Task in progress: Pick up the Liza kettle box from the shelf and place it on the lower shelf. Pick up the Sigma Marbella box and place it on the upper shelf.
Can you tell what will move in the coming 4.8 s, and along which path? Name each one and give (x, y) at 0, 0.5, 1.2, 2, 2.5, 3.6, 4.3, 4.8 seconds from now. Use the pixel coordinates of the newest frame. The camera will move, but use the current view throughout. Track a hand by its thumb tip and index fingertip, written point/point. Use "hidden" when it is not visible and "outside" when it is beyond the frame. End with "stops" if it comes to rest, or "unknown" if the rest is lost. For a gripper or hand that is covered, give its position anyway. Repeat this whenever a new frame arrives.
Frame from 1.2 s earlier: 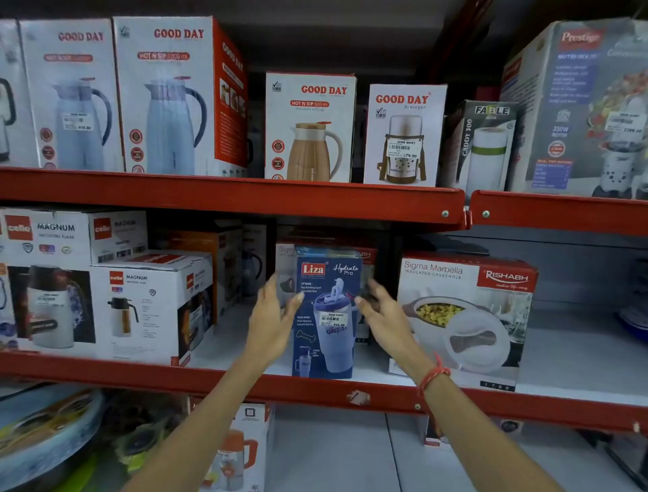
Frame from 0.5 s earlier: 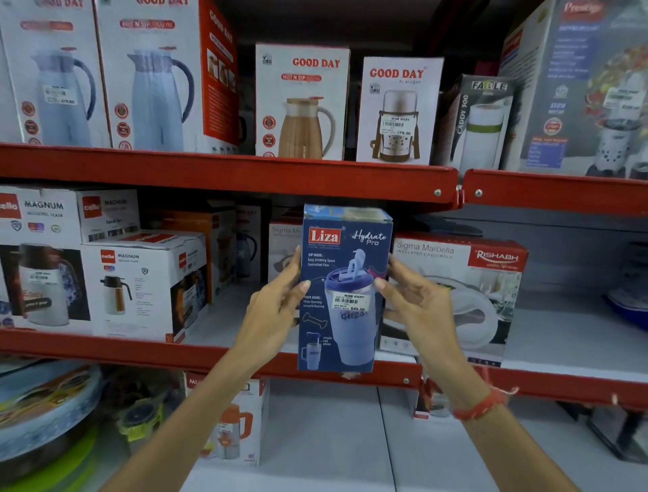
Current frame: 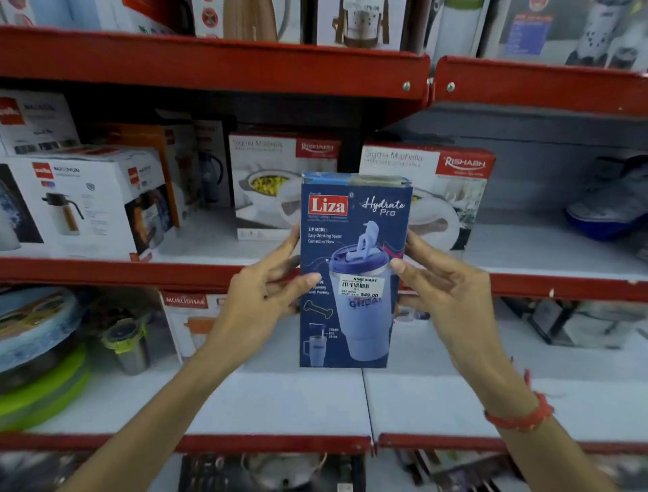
blue Liza Hydrate Pro box: (351, 272) (353, 359) (351, 371) (352, 352) stops
white and red Sigma Marbella casserole box: (430, 193) (430, 193) (430, 193) (430, 193) (418, 204) (351, 214) (283, 195) (279, 203)
left hand: (314, 280)/(301, 221) (326, 386)/(325, 349) (337, 388)/(323, 357) (374, 231)/(347, 201) (360, 226)/(349, 199) (255, 286)/(241, 238) (233, 221)/(221, 192) (228, 232)/(215, 212)
right hand: (398, 268)/(399, 231) (384, 367)/(389, 337) (382, 382)/(382, 367) (441, 231)/(483, 213) (439, 229)/(461, 207) (412, 284)/(442, 226) (325, 232)/(349, 203) (318, 236)/(344, 207)

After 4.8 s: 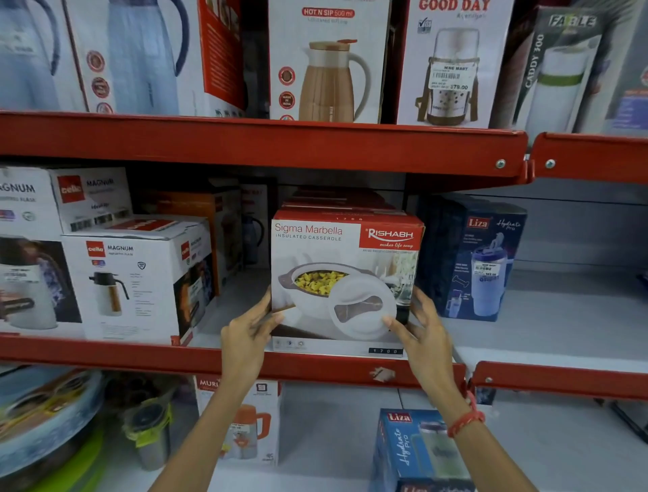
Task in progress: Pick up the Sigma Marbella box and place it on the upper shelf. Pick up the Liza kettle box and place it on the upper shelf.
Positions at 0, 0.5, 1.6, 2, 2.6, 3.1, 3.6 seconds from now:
blue Liza Hydrate Pro box: (423, 459) (423, 459) outside outside (491, 388) (531, 332) (533, 284)
left hand: (283, 315)/(267, 290) (276, 325)/(265, 305) outside/(386, 482) outside/(387, 459) (435, 386)/(430, 344) (506, 347)/(486, 290) (508, 298)/(488, 254)
right hand: (383, 320)/(410, 285) (383, 324)/(409, 286) outside/(447, 487) outside/(464, 491) (562, 405)/(541, 358) (600, 349)/(579, 310) (570, 293)/(576, 271)

